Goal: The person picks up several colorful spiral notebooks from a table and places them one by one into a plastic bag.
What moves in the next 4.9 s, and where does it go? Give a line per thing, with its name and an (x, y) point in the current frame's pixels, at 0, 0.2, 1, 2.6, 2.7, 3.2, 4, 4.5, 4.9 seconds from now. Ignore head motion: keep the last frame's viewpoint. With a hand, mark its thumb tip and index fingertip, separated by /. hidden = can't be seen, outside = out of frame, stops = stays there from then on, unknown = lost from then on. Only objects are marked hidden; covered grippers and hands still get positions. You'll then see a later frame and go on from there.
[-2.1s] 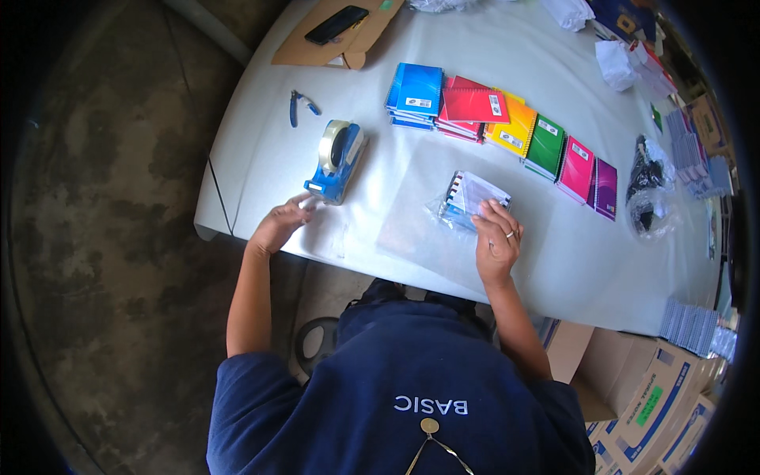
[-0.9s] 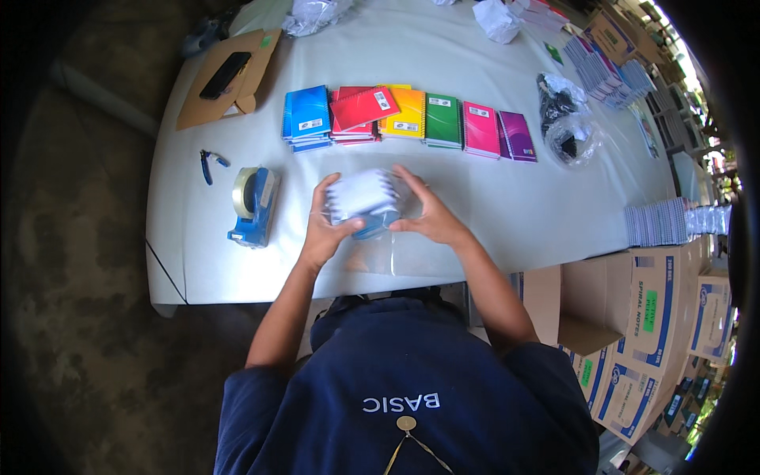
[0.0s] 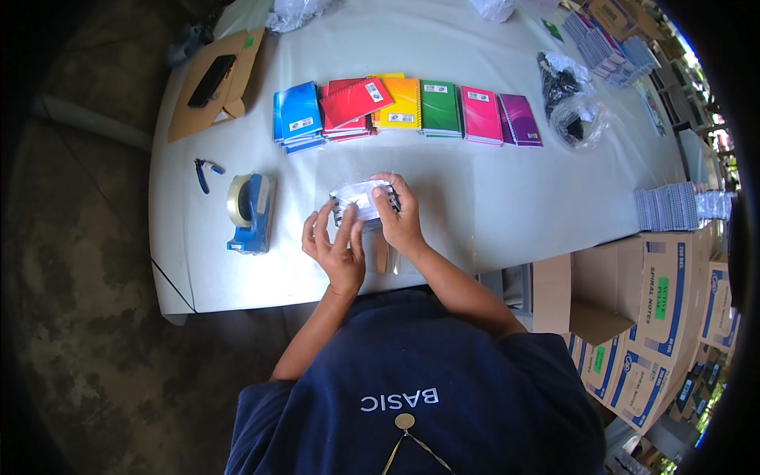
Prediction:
plastic-wrapped notebook bundle with purple cover: (362, 202) (360, 198) (366, 195) (358, 212) (355, 214) (377, 210) (583, 214) stops
pink spiral notebook: (482, 114) (482, 114) (482, 114) (482, 114) (482, 114) (482, 114) (475, 106) (486, 104) (520, 176)
left hand: (359, 225)/(348, 204) (397, 236)/(365, 194) (365, 202)/(372, 189) (368, 225)/(371, 253) (366, 227)/(362, 248) (276, 223)/(272, 211) (482, 140)/(489, 119) (481, 119)/(479, 107) (455, 135)/(453, 108)
right hand: (375, 193)/(374, 179) (377, 198)/(384, 172) (372, 215)/(371, 197) (377, 231)/(366, 205) (375, 234)/(361, 207) (404, 219)/(400, 182) (531, 165)/(533, 152) (517, 107)/(512, 109) (529, 176)/(515, 166)

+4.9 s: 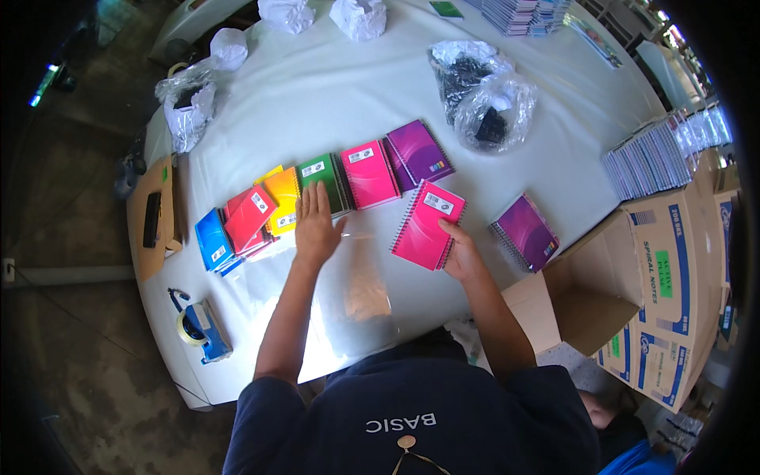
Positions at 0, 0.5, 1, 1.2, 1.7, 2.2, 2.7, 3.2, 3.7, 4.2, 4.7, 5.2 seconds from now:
pink spiral notebook: (427, 226) (400, 237) hidden hidden hidden hidden hidden hidden hidden hidden hidden hidden
green spiral notebook: (321, 183) (307, 170) (406, 231) (398, 237) (390, 239) (393, 227) (368, 239) (342, 251) (318, 263) (312, 268) (319, 256) hidden
yellow spiral notebook: (281, 199) (281, 199) (281, 199) (281, 199) (460, 156) (568, 185) (567, 181) (390, 261) (334, 268) (312, 273) (286, 285) hidden
yellow spiral notebook: hidden hidden (294, 207) (290, 201) (322, 193) (423, 235) (442, 277) hidden hidden hidden hidden hidden
red spiral notebook: (249, 216) (249, 216) (249, 216) (249, 216) (249, 216) (249, 216) (249, 216) (249, 216) (243, 198) (349, 274) (331, 264) hidden
red spiral notebook: hidden hidden hidden hidden hidden hidden hidden hidden hidden (243, 221) (327, 308) (329, 311)
left hand: (347, 209)/(333, 184) (299, 198)/(296, 192) (368, 255)/(366, 226) (312, 218)/(288, 203) (308, 202)/(302, 191) (428, 265)/(418, 237) (549, 172)/(550, 151) (346, 248)/(375, 235) (253, 221)/(249, 210) (265, 237)/(253, 219) (304, 304)/(292, 273) (336, 319)/(312, 276)
right hand: (440, 220)/(426, 210) (411, 226)/(398, 217) (411, 229)/(402, 217) (407, 235)/(400, 222) (402, 234)/(394, 222) (427, 241)/(407, 229) (428, 269)/(422, 257) (401, 256)/(390, 243) (354, 258)/(343, 248) (352, 277)/(345, 258) (329, 297)/(323, 271) (328, 324)/(329, 275)

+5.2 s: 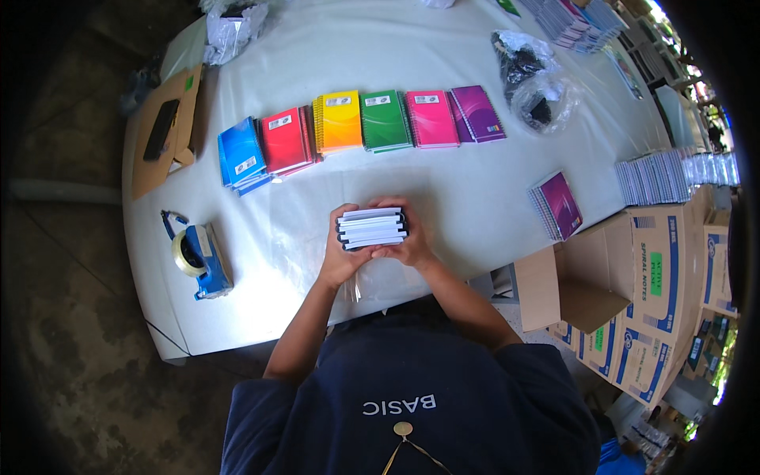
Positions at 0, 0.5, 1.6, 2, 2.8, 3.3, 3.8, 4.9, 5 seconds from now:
purple spiral notebook: hidden hidden (402, 212) (396, 210) (382, 204) hidden hidden hidden hidden
right hand: (372, 256)/(381, 203) (409, 225)/(407, 197) (414, 220)/(412, 207) (414, 228)/(399, 213) (417, 220)/(416, 203) (402, 210)/(398, 201) (393, 215)/(390, 203) (399, 226)/(402, 212) (398, 226)/(404, 215)

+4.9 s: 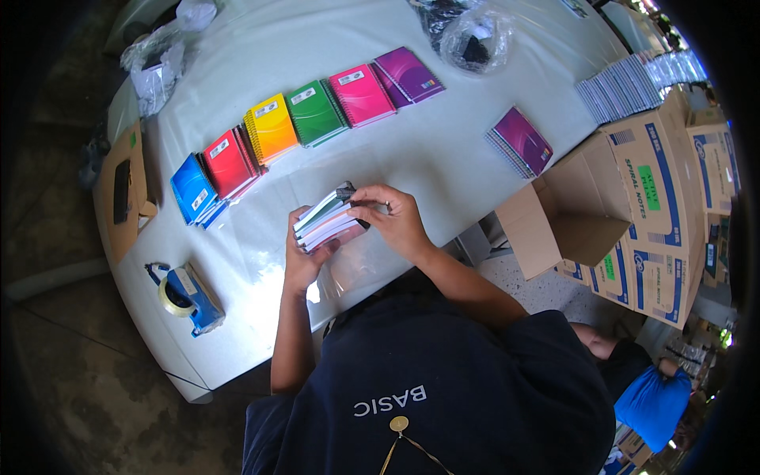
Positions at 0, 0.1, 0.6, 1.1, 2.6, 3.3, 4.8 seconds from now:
purple spiral notebook: hidden hidden (335, 198) (335, 201) (351, 204) hidden (411, 72)
red spiral notebook: (338, 235) (338, 236) (338, 235) (333, 240) (343, 236) (346, 254) (340, 241)
left hand: (337, 243)/(315, 212) (337, 243)/(315, 212) (338, 244)/(318, 211) (339, 244)/(320, 211) (347, 244)/(324, 212) (353, 258)/(332, 231) (351, 248)/(310, 216)
right hand: (351, 213)/(350, 198) (350, 214)/(353, 201) (352, 213)/(357, 199) (357, 224)/(351, 211) (370, 242)/(365, 170) (353, 265)/(353, 218) (344, 254)/(344, 199)

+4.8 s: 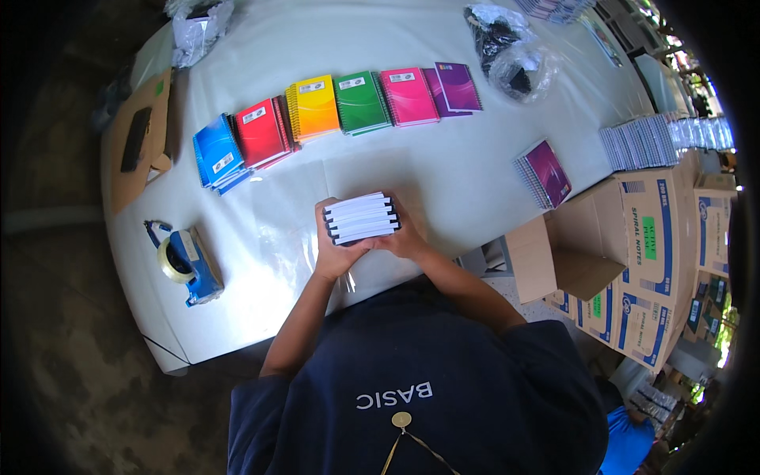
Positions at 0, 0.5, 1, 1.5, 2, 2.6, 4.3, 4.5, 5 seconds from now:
red spiral notebook: (363, 234) (366, 204) (313, 192) hidden hidden hidden hidden hidden hidden
blue spiral notebook: (217, 151) (217, 151) (347, 205) (340, 242) (332, 222) stops
clear plastic wrapping sheet: (353, 226) (353, 226) (353, 226) (353, 226) (353, 226) (341, 213) (340, 230) stops
left hand: (374, 243)/(336, 203) (292, 182)/(267, 153) (334, 244)/(328, 218) (350, 249)/(330, 214) (333, 226)/(320, 239) (284, 227)/(265, 214) (308, 237)/(308, 241) (341, 238)/(335, 232) (333, 235)/(311, 195)
right hand: (365, 248)/(373, 194) (366, 202)/(363, 177) (355, 197)/(342, 189) (340, 251)/(352, 203) (333, 219)/(359, 234) (385, 217)/(385, 210) (355, 220)/(366, 224) (345, 228)/(354, 232) (338, 237)/(343, 232)

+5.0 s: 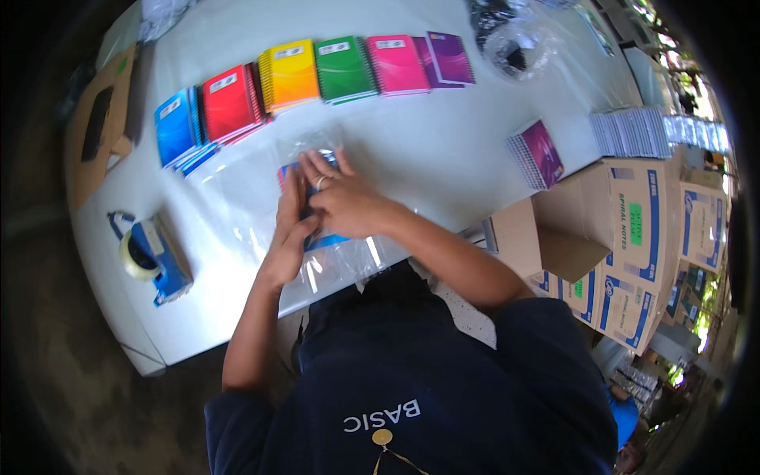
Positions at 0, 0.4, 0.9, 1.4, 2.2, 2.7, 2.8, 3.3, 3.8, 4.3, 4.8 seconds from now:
blue spiral notebook: (315, 202) (315, 202) (315, 202) (315, 202) (315, 202) (310, 219) (312, 218) (306, 220) (297, 212) (294, 222) (312, 213)
clear plastic wrapping sheet: (321, 211) (326, 211) (327, 211) (323, 214) (320, 206) (304, 201) (305, 201) (304, 201) (298, 201) (291, 208) (305, 206)
left hand: (313, 216)/(287, 170) (263, 276)/(243, 257) (154, 309)/(162, 301) (289, 203)/(290, 219) (260, 191)/(258, 187) (286, 217)/(259, 187) (283, 222)/(264, 194) (318, 231)/(262, 183) (303, 231)/(304, 216) (150, 291)/(157, 285) (165, 306)/(171, 302)
right hand: (317, 218)/(323, 212) (329, 223)/(337, 221) (334, 221)/(315, 185) (326, 230)/(299, 169) (364, 178)/(364, 156) (309, 198)/(313, 160) (312, 192)/(314, 162) (313, 228)/(297, 197) (315, 221)/(308, 194) (307, 221)/(300, 205) (326, 213)/(318, 201)

